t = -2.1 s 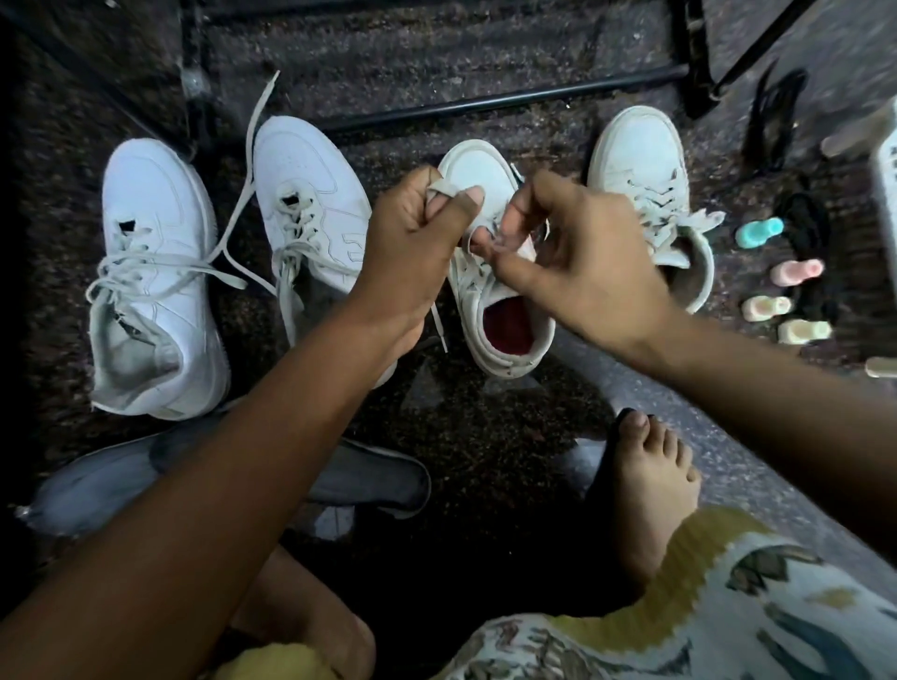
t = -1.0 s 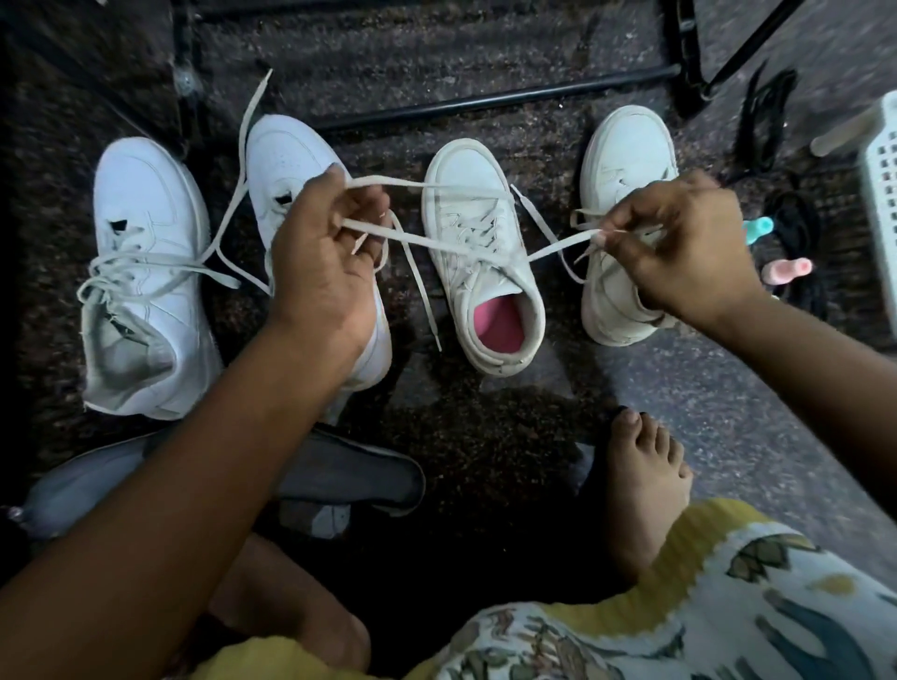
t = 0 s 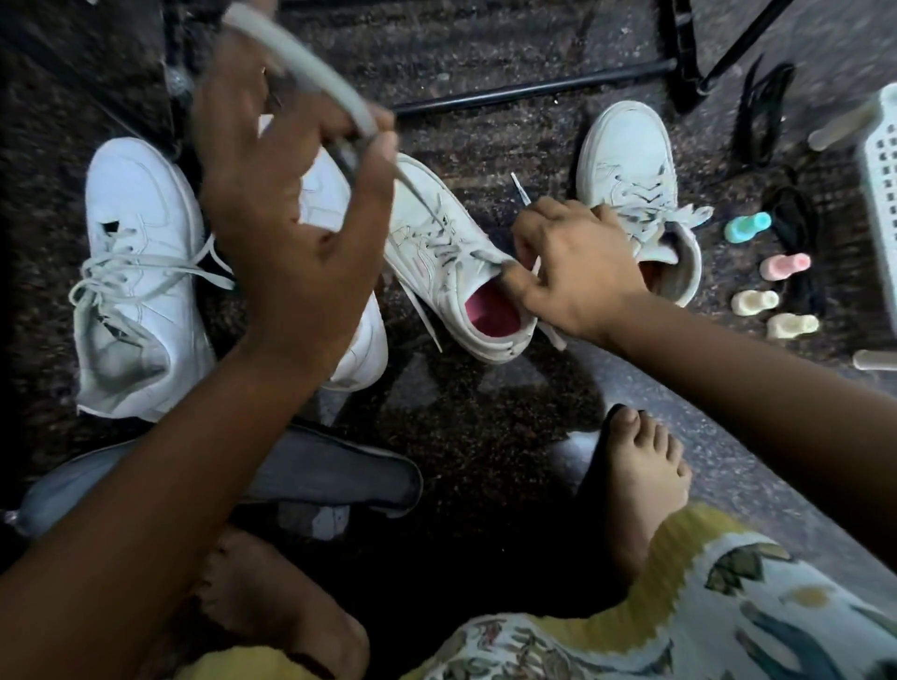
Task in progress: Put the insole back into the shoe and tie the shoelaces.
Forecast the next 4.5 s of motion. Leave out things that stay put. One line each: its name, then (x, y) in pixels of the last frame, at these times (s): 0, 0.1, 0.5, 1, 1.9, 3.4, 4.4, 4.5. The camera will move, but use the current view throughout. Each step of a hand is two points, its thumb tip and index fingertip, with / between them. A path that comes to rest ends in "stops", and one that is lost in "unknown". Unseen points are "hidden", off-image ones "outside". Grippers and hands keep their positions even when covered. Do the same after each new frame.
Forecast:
white sneaker with pink insole: (451, 261) (450, 257) (451, 259) (469, 255) (467, 256) (475, 260) stops
left hand: (370, 114)/(362, 129) (340, 182)/(329, 211) (443, 264)/(429, 247) (482, 251)/(476, 238) (425, 219)/(430, 252) (495, 215)/(464, 189) (490, 208)/(504, 224) (494, 208)/(508, 223)
right hand: (504, 264)/(527, 254) (501, 245)/(523, 220) (481, 254)/(488, 233) (500, 269)/(514, 264) (569, 180)/(545, 219) (494, 215)/(489, 205) (507, 203)/(512, 242) (498, 212)/(510, 223)

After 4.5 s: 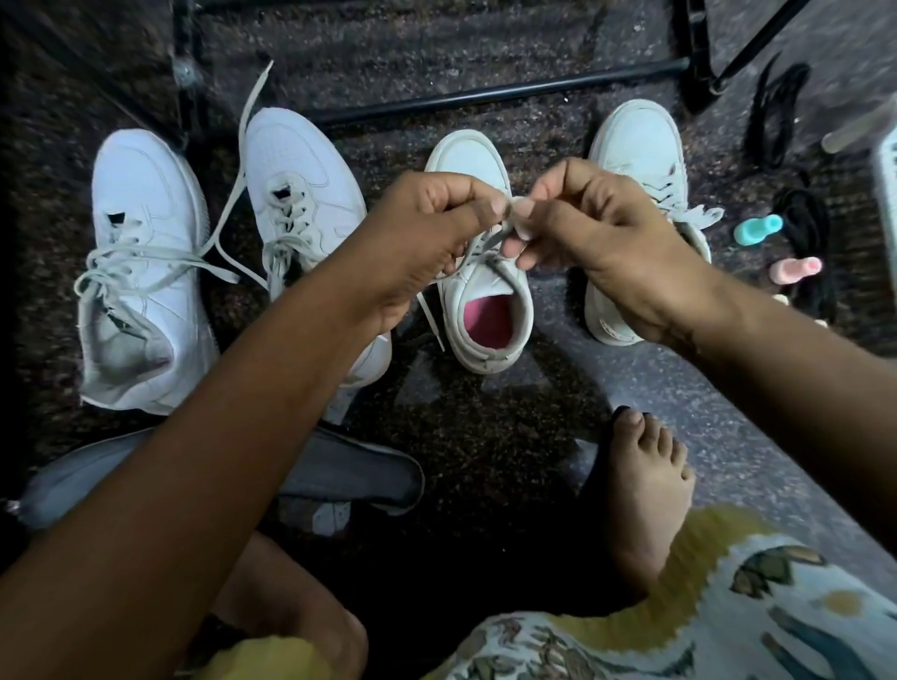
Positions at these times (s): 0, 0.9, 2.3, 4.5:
white sneaker with pink insole: (482, 255) (476, 253) (426, 258) (426, 258)
left hand: (503, 205)/(517, 220) (374, 211)/(382, 215) (253, 362)/(271, 348) unknown
right hand: (507, 209)/(519, 220) (633, 294)/(632, 265) (419, 320)/(426, 300) unknown

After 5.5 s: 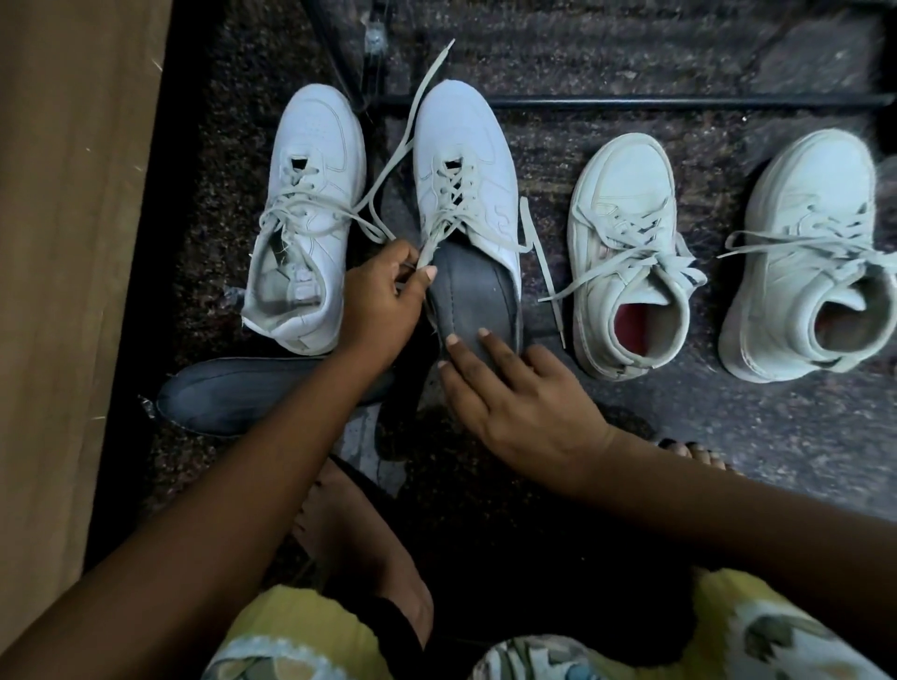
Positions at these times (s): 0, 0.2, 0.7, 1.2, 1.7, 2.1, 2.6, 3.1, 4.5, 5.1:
white lace-up sneaker: (467, 213) (467, 214) (466, 214) (471, 215) (481, 216) (480, 225) (480, 225) (478, 226) (475, 235) (476, 235)
dark gray insole: (474, 306) (469, 285) (461, 267) (473, 279) (473, 280) (472, 296) stops
left hand: (430, 266)/(421, 275) (430, 268)/(418, 280) (431, 268)/(419, 281) (438, 271)/(435, 284) (452, 268)/(446, 275) (429, 253)/(438, 232) (393, 238)/(382, 232) (370, 225)/(373, 232) (444, 161)/(461, 186) (483, 207)/(489, 171)
right hand: (463, 377)/(458, 355) (456, 339)/(459, 331) (448, 308)/(447, 293) (447, 352)/(469, 331) (422, 365)/(461, 323) (524, 235)/(521, 203) (579, 207)/(585, 204) (601, 183)/(596, 220) (478, 162)/(454, 151) (484, 183)/(517, 149)

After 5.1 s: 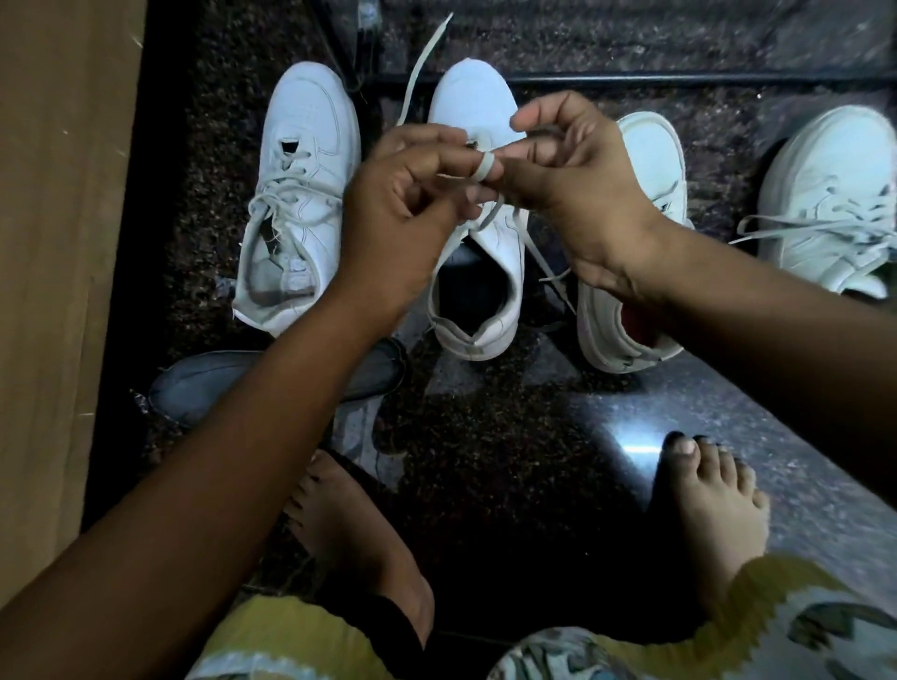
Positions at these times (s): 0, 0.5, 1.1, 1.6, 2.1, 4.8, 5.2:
white lace-up sneaker: (476, 222) (473, 221) (471, 213) (472, 208) (472, 209) (349, 227) (349, 227)
left hand: (483, 190)/(489, 151) (482, 200)/(432, 168) (459, 188)/(467, 204) (426, 199)/(435, 202) (357, 212)/(358, 214) unknown
right hand: (484, 166)/(520, 127) (488, 191)/(469, 179) (507, 164)/(521, 194) (533, 158)/(549, 186) (607, 174)/(623, 211) unknown

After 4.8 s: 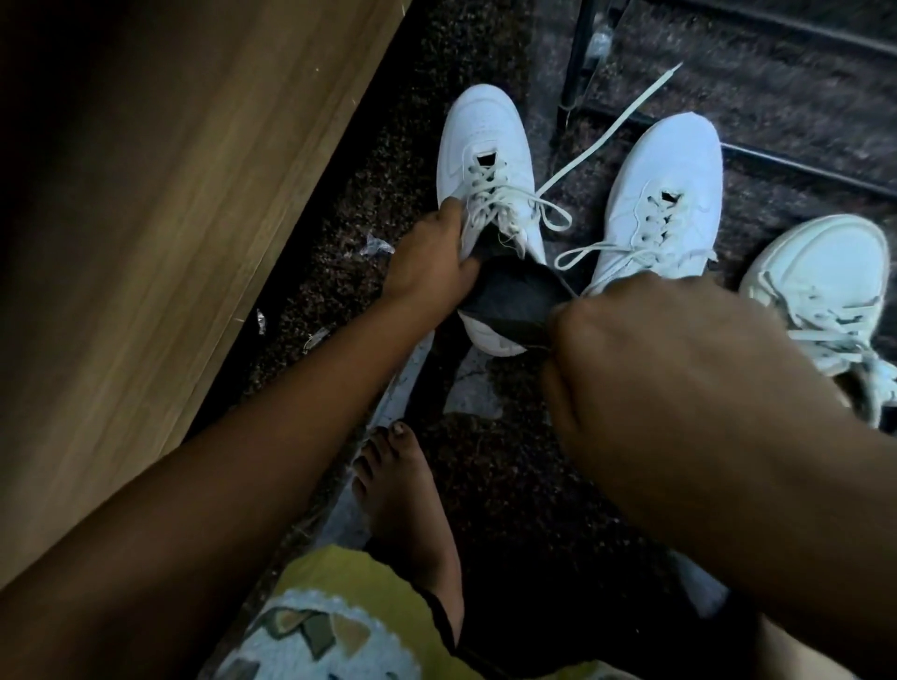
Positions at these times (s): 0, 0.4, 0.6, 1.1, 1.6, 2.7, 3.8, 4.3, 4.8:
white lace-up sneaker: hidden hidden (493, 216) (490, 211) (489, 214) (489, 212) (511, 254) stops
dark gray insole: hidden hidden (501, 288) (482, 260) (490, 272) (503, 265) (491, 320) stops

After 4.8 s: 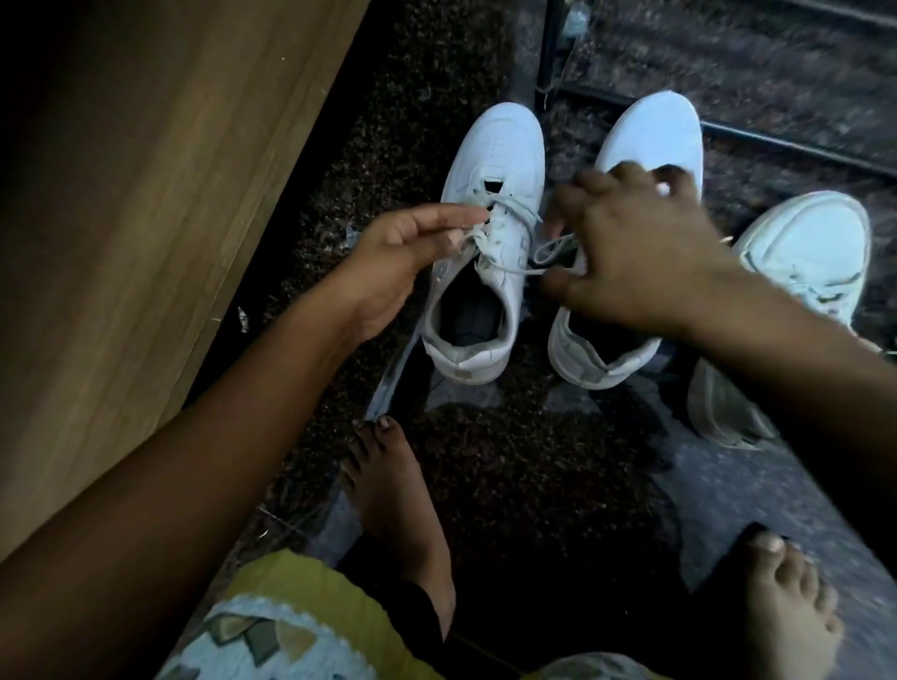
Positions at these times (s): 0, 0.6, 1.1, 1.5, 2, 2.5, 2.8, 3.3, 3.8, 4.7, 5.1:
left hand: (458, 243)/(482, 218) (366, 155)/(361, 112) (377, 269)/(372, 284) (378, 255)/(367, 268) (441, 208)/(449, 221) (490, 233)/(486, 197) (498, 243)/(464, 219) (485, 244)/(485, 234) (477, 244)/(476, 252) (466, 241)/(493, 249) (413, 210)/(438, 204)
right hand: (538, 263)/(555, 221) (540, 269)/(544, 269) (583, 243)/(580, 245) (572, 234)/(571, 248) (493, 215)/(481, 197) (484, 246)/(506, 210) (486, 245)/(473, 199) (491, 244)/(472, 278) (484, 303)/(485, 289) (498, 245)/(512, 250) (564, 226)/(565, 236)

